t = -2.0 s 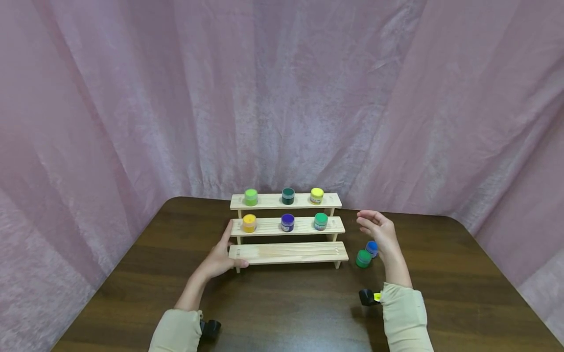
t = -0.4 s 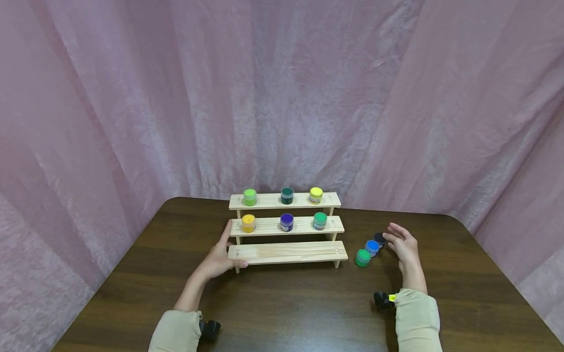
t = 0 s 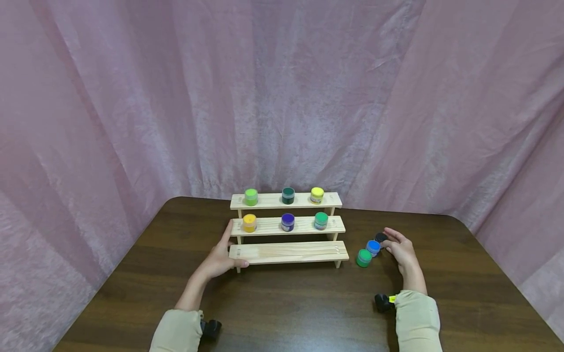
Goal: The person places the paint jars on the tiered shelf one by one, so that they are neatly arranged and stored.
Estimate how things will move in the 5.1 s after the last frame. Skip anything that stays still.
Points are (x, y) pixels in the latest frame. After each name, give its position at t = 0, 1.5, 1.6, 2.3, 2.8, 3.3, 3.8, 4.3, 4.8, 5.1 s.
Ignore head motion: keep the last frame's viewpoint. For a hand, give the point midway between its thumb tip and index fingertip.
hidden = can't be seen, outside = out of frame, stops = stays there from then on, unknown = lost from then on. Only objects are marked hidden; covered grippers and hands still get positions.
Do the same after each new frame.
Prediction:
black paint jar: (381, 240) (384, 239) (383, 238) (396, 219) (395, 213) (393, 208) (380, 203) (367, 202) (347, 206) (330, 210)
right hand: (379, 234) (379, 236) (380, 235) (394, 214) (391, 208) (389, 203) (376, 199) (363, 199) (344, 203) (325, 208)

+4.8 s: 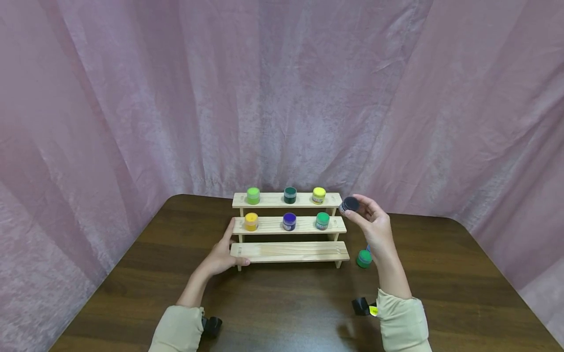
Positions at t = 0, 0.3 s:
black paint jar: (349, 206) (332, 211)
right hand: (345, 204) (327, 208)

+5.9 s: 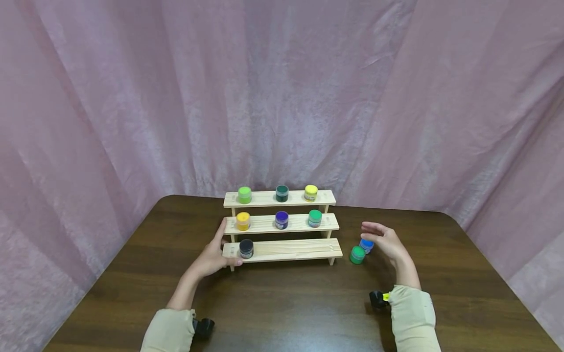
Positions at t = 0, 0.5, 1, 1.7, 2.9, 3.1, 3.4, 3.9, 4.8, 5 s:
blue paint jar: (367, 245) (367, 244) (366, 244) (369, 240) (358, 218) (354, 216) (349, 216) (337, 218) (298, 236) (294, 239)
right hand: (358, 228) (359, 239) (359, 242) (362, 236) (351, 212) (347, 211) (342, 212) (329, 214) (291, 234) (287, 237)

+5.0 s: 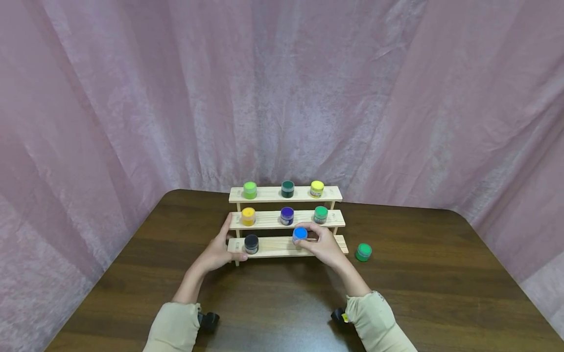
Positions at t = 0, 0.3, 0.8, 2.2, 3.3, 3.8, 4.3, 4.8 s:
blue paint jar: (300, 236) (297, 238) (290, 243) stops
right hand: (293, 234) (290, 235) (284, 240) (323, 218) (354, 217) (360, 229) (359, 235) (358, 243)

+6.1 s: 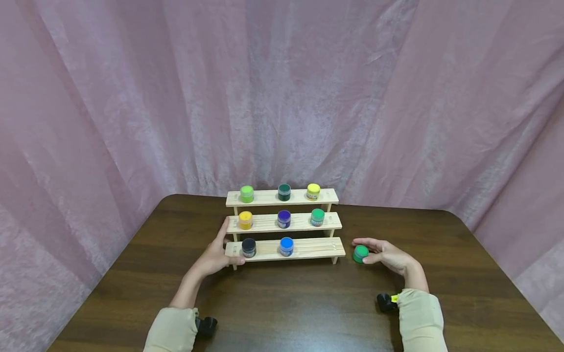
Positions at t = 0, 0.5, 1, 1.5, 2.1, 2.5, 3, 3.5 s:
green paint jar: (360, 253) (360, 252) (361, 251) (365, 245) (372, 239) (374, 237) (375, 233) (375, 230)
right hand: (354, 250) (354, 250) (355, 248) (358, 241) (365, 233) (367, 231) (368, 228) (368, 225)

